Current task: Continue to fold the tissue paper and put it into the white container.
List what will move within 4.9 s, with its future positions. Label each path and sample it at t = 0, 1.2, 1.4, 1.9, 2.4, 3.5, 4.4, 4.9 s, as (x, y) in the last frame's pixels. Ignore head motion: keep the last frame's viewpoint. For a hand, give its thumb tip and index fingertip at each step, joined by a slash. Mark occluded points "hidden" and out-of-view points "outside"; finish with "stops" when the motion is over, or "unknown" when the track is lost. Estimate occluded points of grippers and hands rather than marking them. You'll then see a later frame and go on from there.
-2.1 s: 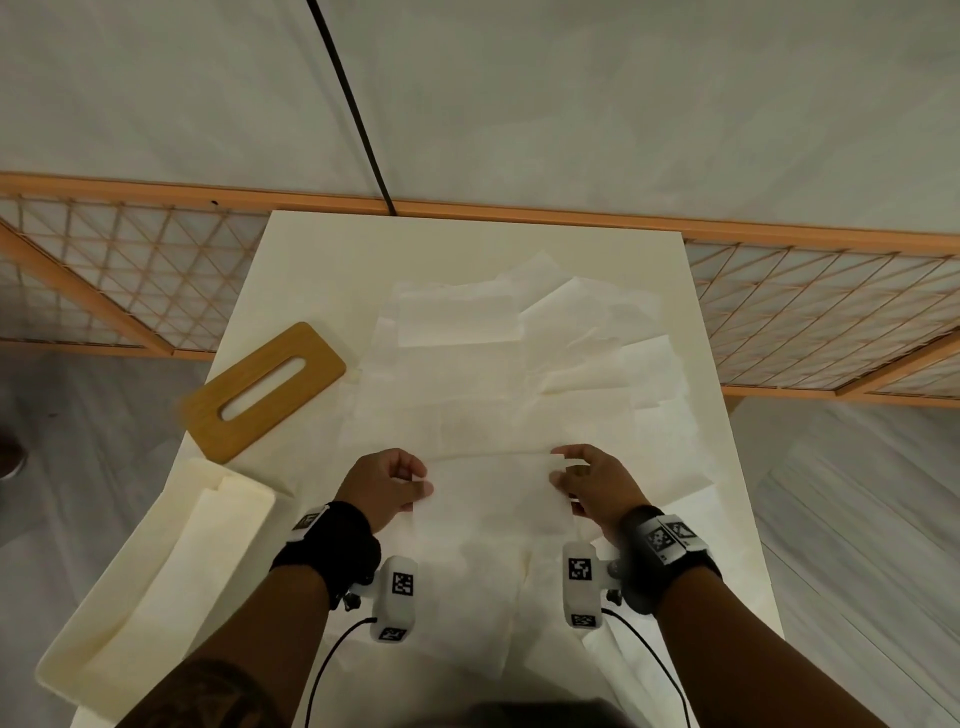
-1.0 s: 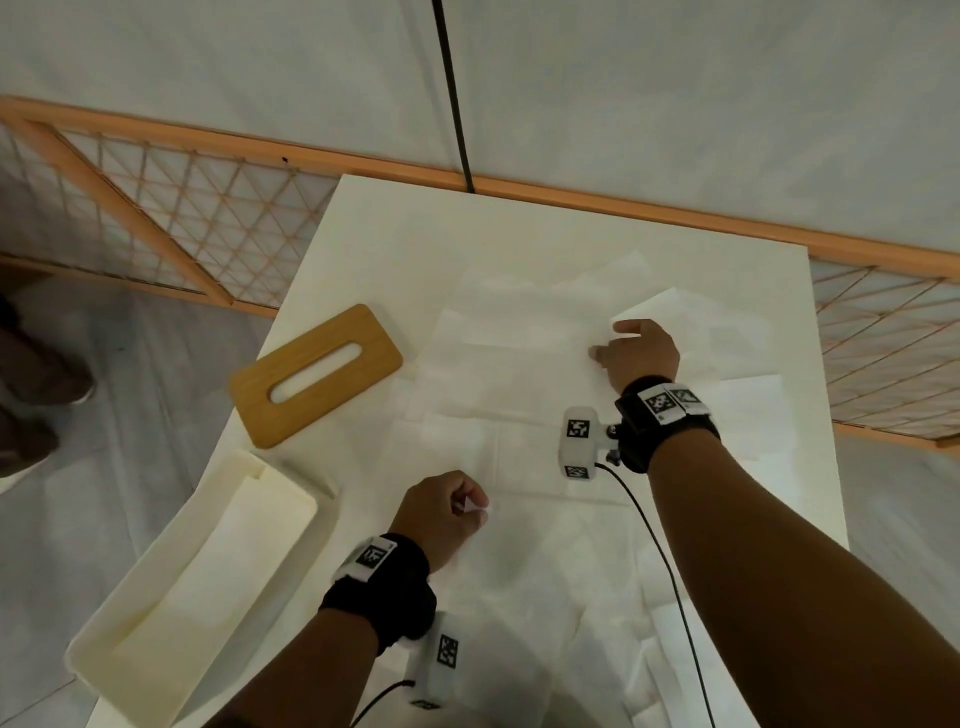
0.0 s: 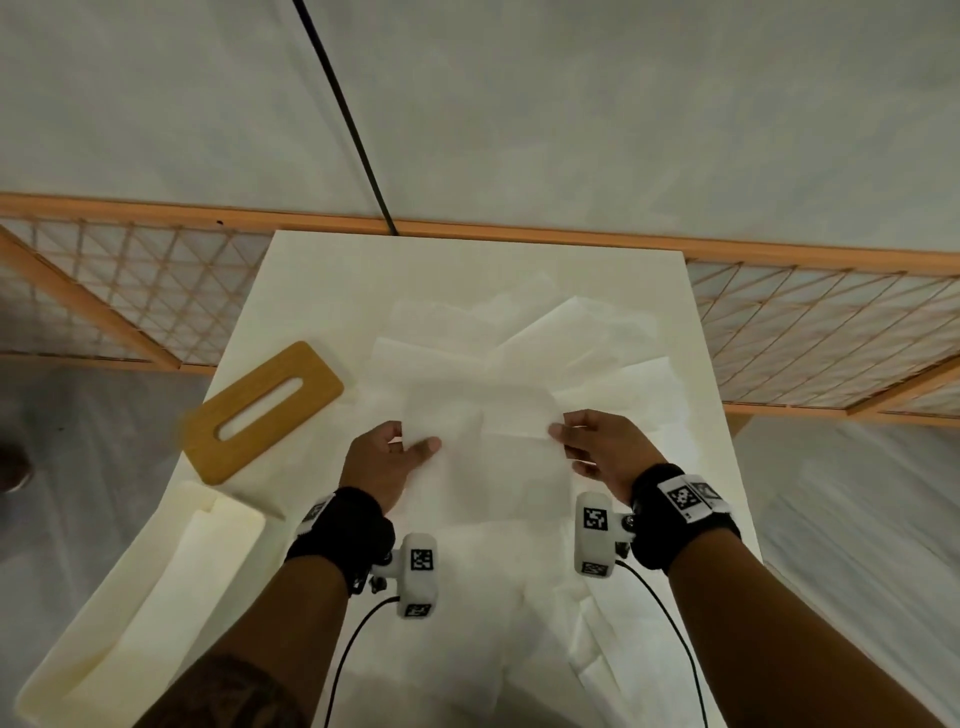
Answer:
white tissue sheet: (485, 447) (457, 392) (460, 395) (467, 412) (482, 484) (478, 533) stops
white tissue sheet: hidden hidden hidden hidden (466, 395) (466, 395) (450, 408) (495, 447)
left hand: (440, 441)/(425, 439) (407, 361)/(405, 370) (394, 363)/(404, 357) (392, 403)/(413, 394) (417, 465)/(417, 463) (434, 522)/(433, 506) (418, 446)/(409, 450) (436, 430)/(440, 412)
right hand: (548, 428)/(555, 431) (510, 383)/(512, 378) (532, 386)/(516, 376) (527, 412)/(514, 400) (547, 454)/(540, 450) (541, 462)/(544, 463) (512, 389)/(506, 390) (561, 430)/(532, 432)

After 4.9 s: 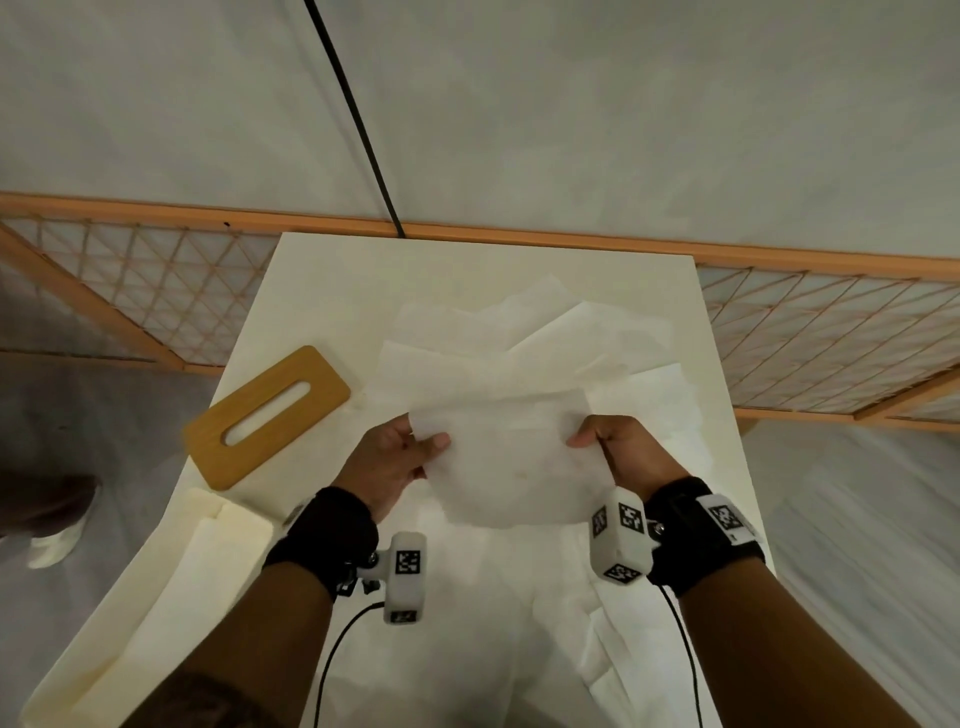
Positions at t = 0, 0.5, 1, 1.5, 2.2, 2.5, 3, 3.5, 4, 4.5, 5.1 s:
white tissue sheet: (507, 456) (491, 483) (500, 515) (499, 551) (489, 545) stops
white tissue sheet: hidden hidden hidden hidden (452, 435) (452, 435) (474, 432) (518, 411) (529, 435) (507, 446) (503, 458)
left hand: (447, 439)/(450, 420) (388, 469)/(427, 472) (438, 494)/(441, 491) (435, 543)/(440, 537) (471, 525)/(474, 482) (467, 525)/(478, 496) (468, 539)/(488, 522) (468, 544)/(488, 523) (460, 445)/(458, 386) (469, 448)/(463, 432) (443, 448)/(426, 432)
right hand: (574, 440)/(544, 441) (578, 472)/(554, 464) (567, 487)/(558, 475) (561, 534)/(557, 529) (498, 462)/(508, 422) (483, 459)/(487, 450) (499, 438)/(519, 417) (512, 437)/(536, 433) (563, 439)/(540, 437) (553, 445)/(546, 438) (559, 451)/(547, 434)

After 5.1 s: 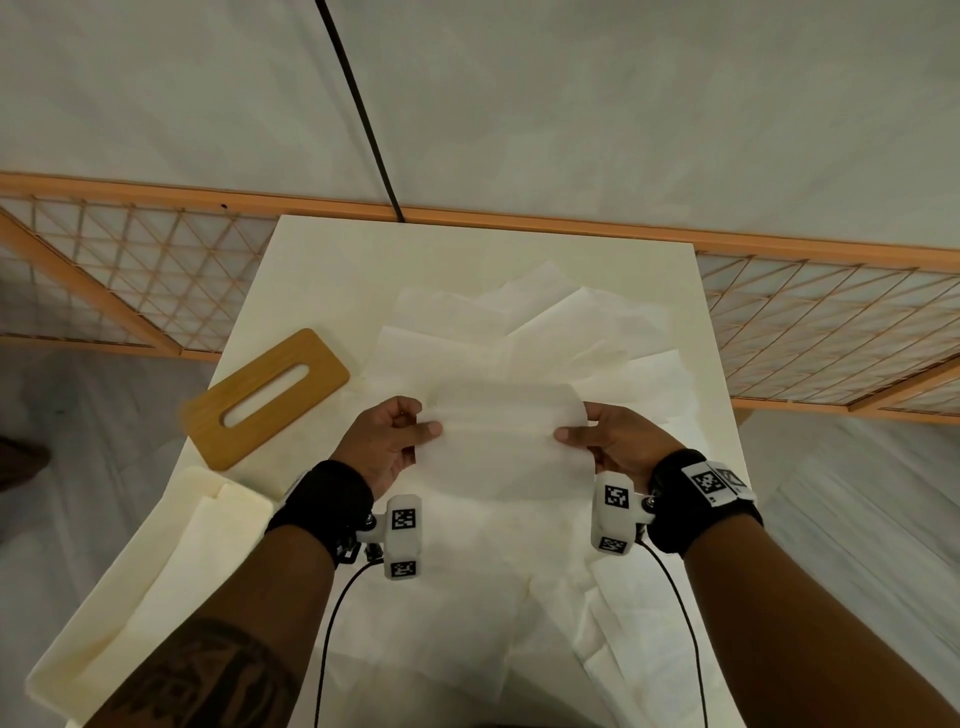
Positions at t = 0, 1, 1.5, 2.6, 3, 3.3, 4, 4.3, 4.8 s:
white tissue sheet: (501, 440) (503, 457) (506, 483) (491, 534) stops
white tissue sheet: hidden hidden hidden (445, 413) (445, 413) (450, 410) (466, 398) (481, 401) (486, 422)
left hand: (442, 429)/(425, 413) (411, 445)/(437, 419) (447, 463)/(449, 451) (449, 506)/(468, 474) (490, 520)/(486, 476) (491, 505)/(492, 490) (480, 507)/(486, 505) (502, 492)/(485, 480) (437, 403)/(425, 416)
right hand: (557, 434)/(545, 416) (590, 451)/(552, 437) (574, 476)/(568, 465) (556, 474)/(551, 465) (482, 423)/(511, 407) (495, 421)/(510, 411) (507, 409)/(519, 413) (535, 407)/(530, 394) (537, 413)/(543, 403)

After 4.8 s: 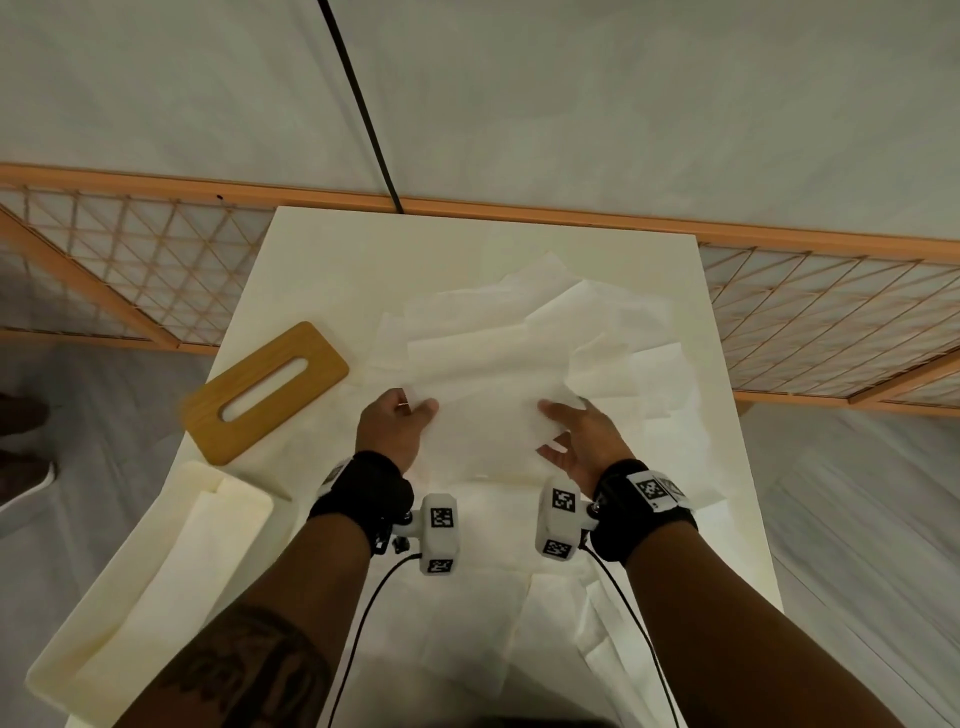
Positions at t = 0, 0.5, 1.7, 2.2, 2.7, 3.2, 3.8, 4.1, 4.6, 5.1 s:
white tissue sheet: (487, 416) (475, 434) (490, 429) (492, 436) (499, 451) (514, 488) (506, 533) stops
white tissue sheet: hidden hidden hidden hidden hidden (500, 410) (500, 410) (500, 418) (505, 424) (520, 436)
left hand: (438, 396)/(426, 410) (412, 422)/(396, 414) (414, 430)/(434, 422) (433, 430)/(441, 413) (412, 429)/(435, 425) (456, 479)/(454, 465) (453, 518)/(455, 507) (455, 516)/(456, 506) (453, 445)/(438, 454) (463, 412)/(463, 402)
right hand: (538, 406)/(545, 397) (527, 431)/(558, 395) (562, 418)/(560, 415) (564, 421)/(561, 410) (587, 441)/(559, 433) (580, 461)/(571, 448) (580, 484)/(581, 485) (544, 430)/(578, 427) (567, 418)/(554, 415) (587, 420)/(563, 410)

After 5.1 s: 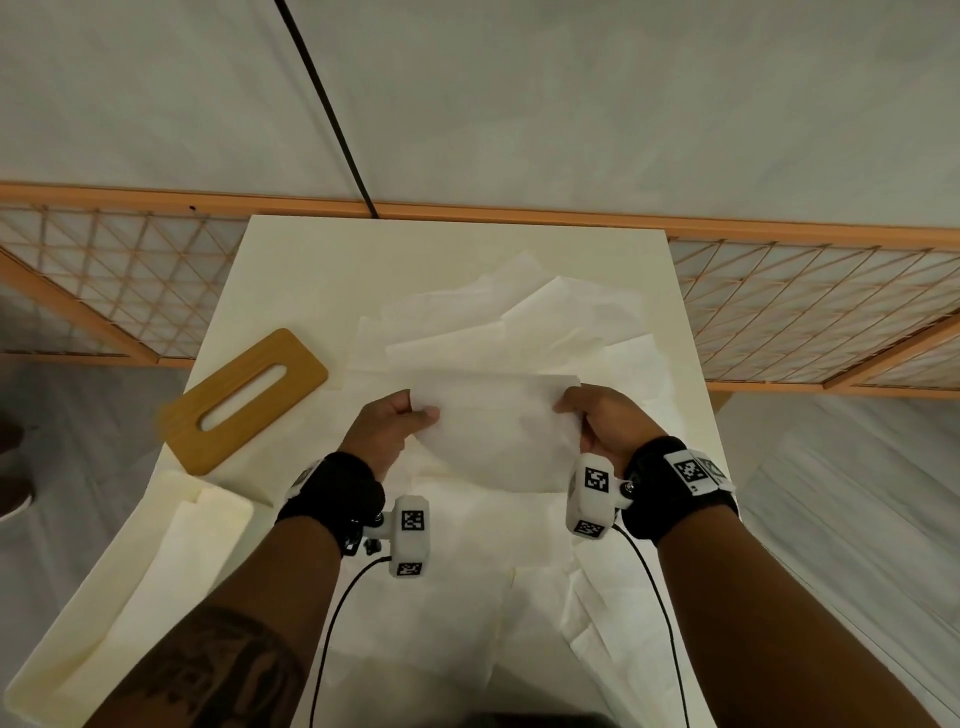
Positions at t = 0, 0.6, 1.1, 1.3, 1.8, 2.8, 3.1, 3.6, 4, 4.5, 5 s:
white tissue sheet: (495, 429) (496, 442) (496, 477) (495, 506) (487, 523) (487, 523) (487, 523) (487, 523) (487, 523) (487, 523) hidden
white tissue sheet: (449, 350) (449, 350) (449, 350) (449, 350) (449, 350) (439, 358) (438, 358) (457, 369) (491, 403) (490, 484) (491, 518)
left hand: (440, 409)/(441, 400) (407, 431)/(439, 426) (434, 471)/(440, 458) (440, 506)/(438, 492) (437, 528)/(438, 506) (450, 511)/(458, 499) (449, 511)/(456, 499) (444, 386)/(442, 335) (464, 404)/(455, 405) (437, 482)/(432, 463) (442, 528)/(429, 486)
right hand: (561, 411)/(538, 403) (584, 422)/(551, 417) (569, 475)/(559, 462) (567, 498)/(558, 490) (556, 498)/(553, 492) (490, 329)/(512, 310) (492, 325)/(501, 307) (491, 350)/(474, 342) (520, 390)/(518, 379) (541, 479)/(553, 466) (550, 503)/(560, 483)

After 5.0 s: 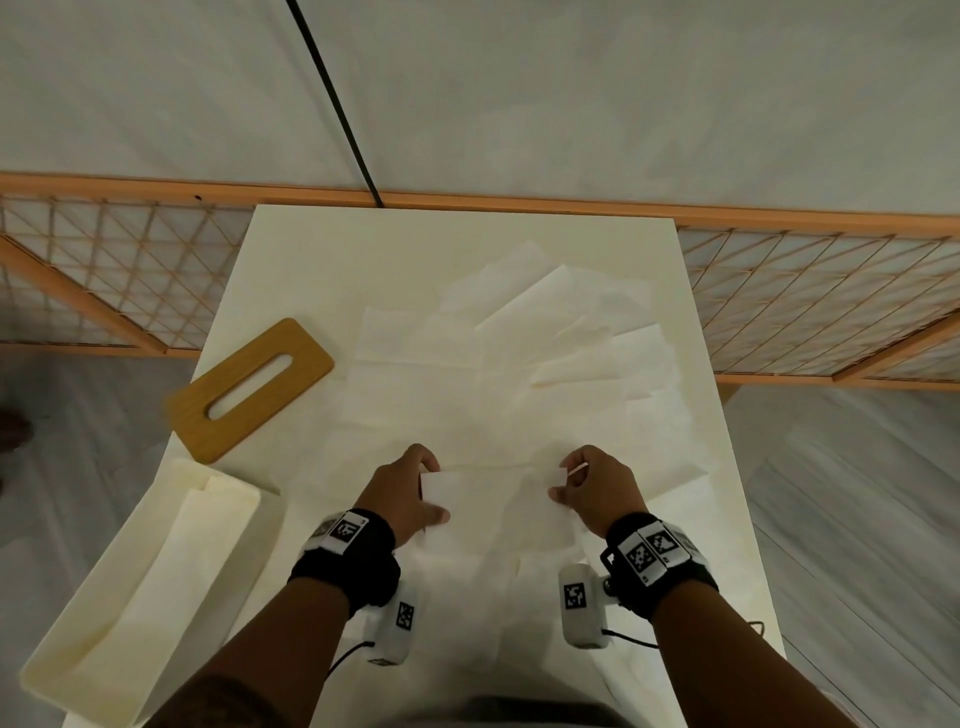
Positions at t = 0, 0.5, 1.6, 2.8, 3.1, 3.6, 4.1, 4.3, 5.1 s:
white tissue sheet: (420, 393) (420, 393) (466, 408) (497, 480) (493, 489) (495, 513) (475, 511) stops
left hand: (448, 517)/(435, 475) (469, 502)/(466, 462) (388, 391)/(409, 414) (406, 460)/(438, 458) (431, 478)/(437, 470) (436, 516)/(435, 502) (459, 506)/(454, 489) (458, 506)/(452, 491) (413, 397)/(413, 420)
right hand: (556, 493)/(566, 473) (506, 415)/(514, 404) (522, 435)/(500, 406) (580, 457)/(550, 453) (561, 482)/(554, 469) (568, 527)/(566, 516) (503, 413)/(518, 408) (489, 394)/(503, 418) (476, 383)/(491, 399)

